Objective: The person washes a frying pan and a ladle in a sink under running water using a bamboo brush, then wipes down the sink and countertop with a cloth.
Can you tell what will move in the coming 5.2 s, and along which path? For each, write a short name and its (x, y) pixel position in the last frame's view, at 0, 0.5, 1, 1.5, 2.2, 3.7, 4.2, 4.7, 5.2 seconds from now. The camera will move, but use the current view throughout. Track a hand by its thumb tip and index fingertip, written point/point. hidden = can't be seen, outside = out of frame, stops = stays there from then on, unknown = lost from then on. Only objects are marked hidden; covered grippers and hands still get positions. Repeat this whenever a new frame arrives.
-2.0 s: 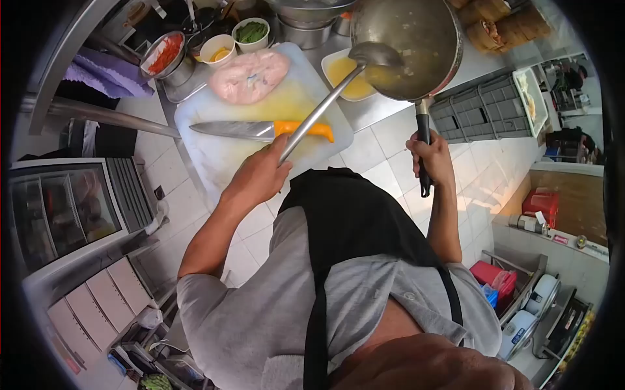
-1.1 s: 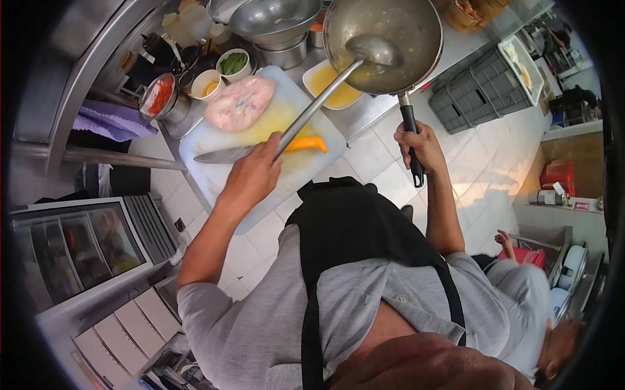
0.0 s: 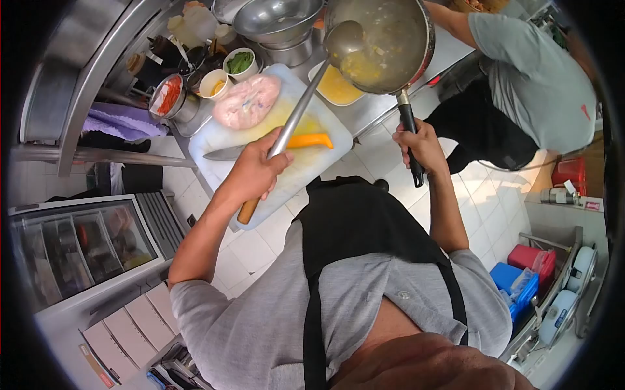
frying pan with black handle: (383, 44) (387, 42) (397, 38) (387, 31) (409, 43) (149, 225) (120, 159) (107, 124) (89, 100)
long steel ladle: (305, 102) (322, 124) (303, 116) (326, 106) (303, 129) (165, 260) (118, 194) (100, 154) (78, 133)
left hand: (290, 159)/(286, 132) (289, 164)/(307, 154) (289, 185)/(278, 154) (284, 179)/(288, 144) (290, 229)/(283, 190) (177, 290)/(173, 282) (115, 214)/(118, 210) (97, 167)/(99, 165) (79, 140)/(80, 139)
right hand: (396, 135)/(401, 132) (398, 132)/(402, 130) (409, 127)/(414, 127) (408, 126)/(413, 124) (414, 120)/(418, 120) (172, 235)/(176, 231) (129, 174)/(132, 172) (115, 136)/(117, 136) (94, 108)/(95, 107)

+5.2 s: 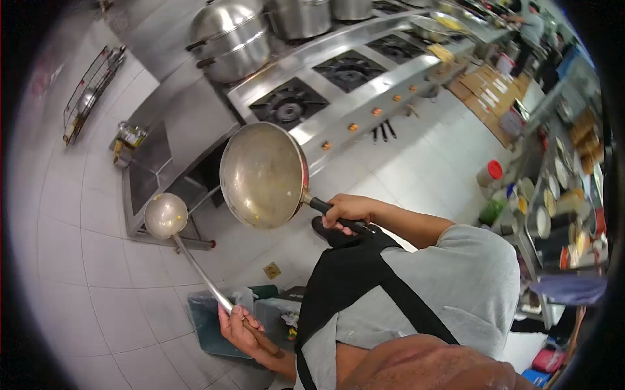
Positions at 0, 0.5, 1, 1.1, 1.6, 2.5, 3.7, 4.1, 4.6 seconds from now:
frying pan with black handle: (265, 176) (159, 132) (156, 162) (160, 163) (159, 169) stops
long steel ladle: (193, 261) (145, 214) (149, 179) (157, 180) (165, 164) (152, 172) (153, 172) (150, 168) (147, 164)
bamboo brush: hidden hidden (70, 129) (70, 129) (97, 145) (153, 175) (148, 170) (146, 164) (150, 161)
left hand: (236, 308)/(228, 298) (159, 222)/(157, 222) (142, 181)/(144, 185) (151, 179)/(152, 182) (64, 131)/(55, 128) (150, 184)/(148, 181) (147, 175)/(147, 175) (145, 174)/(144, 173) (147, 173)/(145, 170)
right hand: (326, 224)/(332, 224) (186, 141)/(190, 141) (158, 167)/(159, 169) (161, 166)/(165, 169) (135, 154)/(137, 152) (152, 174)/(152, 173) (153, 177)/(154, 175) (148, 175)/(149, 174) (145, 169)/(147, 168)

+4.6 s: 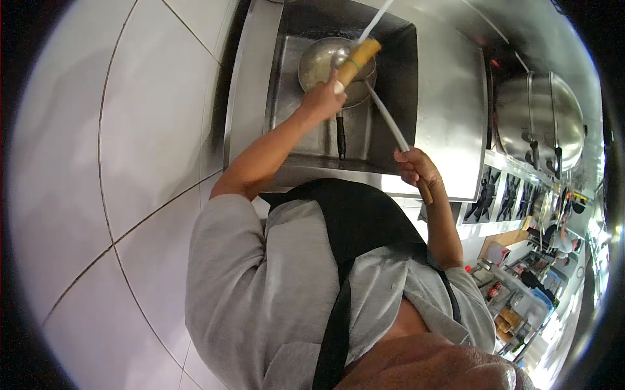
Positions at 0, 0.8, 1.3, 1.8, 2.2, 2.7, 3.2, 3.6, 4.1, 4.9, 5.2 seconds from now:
long steel ladle: (383, 112) (388, 112) (391, 117) (404, 97) (393, 88) (399, 92) (401, 85) (406, 84) (403, 88) (399, 95) (400, 94)
bamboo brush: (353, 66) (329, 54) (323, 64) (320, 50) (318, 44) (318, 38) (332, 26) (328, 43) (344, 53) (268, 28) (264, 39)
left hand: (343, 93)/(330, 67) (333, 85)/(315, 62) (324, 84)/(313, 69) (305, 75)/(302, 43) (322, 82)/(308, 56) (305, 61)/(304, 33) (317, 51)/(317, 23) (329, 73)/(311, 50) (346, 87)/(325, 65) (274, 24)/(261, 5) outside
right hand: (398, 153)/(402, 156) (398, 146)/(409, 154) (401, 159)/(404, 161) (419, 148)/(424, 142) (407, 134)/(413, 126) (426, 143)/(430, 135) (426, 137)/(430, 128) (417, 141)/(421, 134) (415, 145)/(420, 138) (408, 153)/(413, 146) (413, 154)/(417, 147)

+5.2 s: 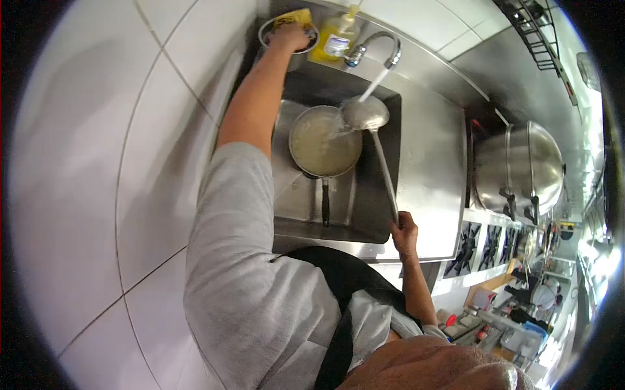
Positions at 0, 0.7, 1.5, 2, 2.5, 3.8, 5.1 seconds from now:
long steel ladle: (383, 166) (378, 166) (379, 166) (375, 176) (371, 186) (374, 158) (368, 161)
bamboo brush: (263, 111) (257, 133) stops
blue-grey scouring sponge: (298, 37) (373, 109) (352, 101) (344, 100) (346, 83) (370, 170) (292, 39)
left hand: (304, 37)/(296, 28) (371, 110)/(365, 96) (369, 102)/(360, 103) (345, 111)/(339, 106) (352, 91)/(344, 86) (365, 151)/(372, 158) (316, 12)/outside
right hand: (392, 223)/(396, 216) (387, 215)/(393, 206) (399, 217)/(404, 208) (383, 213)/(380, 214) (382, 231)/(381, 231) (374, 199)/(373, 199) (379, 212)/(388, 207)

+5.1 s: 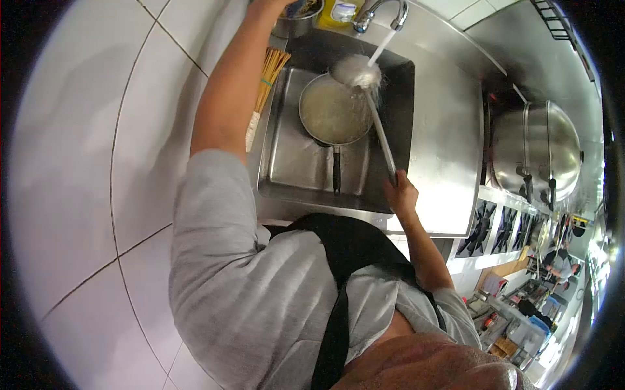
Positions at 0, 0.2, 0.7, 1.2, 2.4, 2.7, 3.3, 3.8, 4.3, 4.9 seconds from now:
frying pan with black handle: (336, 110) (336, 110) (336, 110) (336, 110) (341, 74) (347, 112) (341, 103) stops
long steel ladle: (378, 127) (402, 132) (380, 156) (455, 155) stops
bamboo brush: (265, 90) (265, 90) (265, 90) (261, 93) (242, 145) (300, 125) (364, 128) (363, 92) (352, 130) (375, 108)
left hand: outside (342, 19)/(328, 11) (328, 61)/(326, 55) (254, 127)/(236, 107) (250, 204)/(252, 185) (293, 166)/(283, 147) (359, 135)/(351, 125) (361, 119)/(354, 109) (338, 137)/(336, 127) (359, 131)/(357, 116)
right hand: (390, 180)/(399, 176) (404, 186)/(412, 183) (403, 200)/(396, 199) (434, 191)/(440, 195) (371, 22)/(361, 21) (352, 147)/(346, 157) (347, 154)/(347, 165) (351, 151)/(354, 164) stops

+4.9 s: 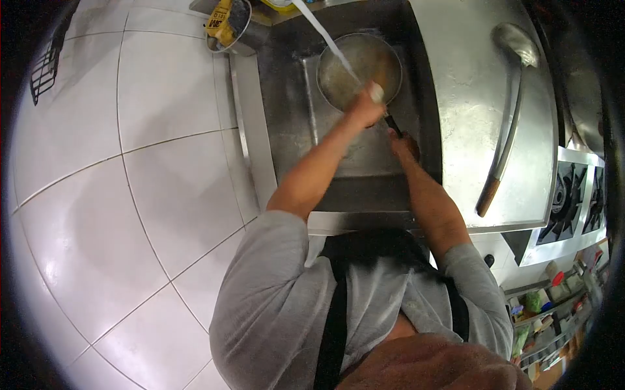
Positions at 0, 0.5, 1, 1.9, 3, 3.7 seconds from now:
frying pan with black handle: (359, 74) (359, 74) (357, 71) (374, 81) (357, 73) (357, 75)
bamboo brush: (379, 80) (363, 109) (375, 73) (348, 43) (366, 73) (344, 76)
left hand: (371, 114)/(368, 95) (364, 128)/(362, 105) (380, 107)/(370, 88) (350, 28)/(355, 33) (375, 103)/(366, 92) (357, 105)/(350, 94)
right hand: (388, 129)/(403, 140) (388, 128)/(401, 136) (383, 130)/(393, 136) (388, 132)/(393, 142) (381, 130)/(390, 139) (380, 129)/(395, 135)

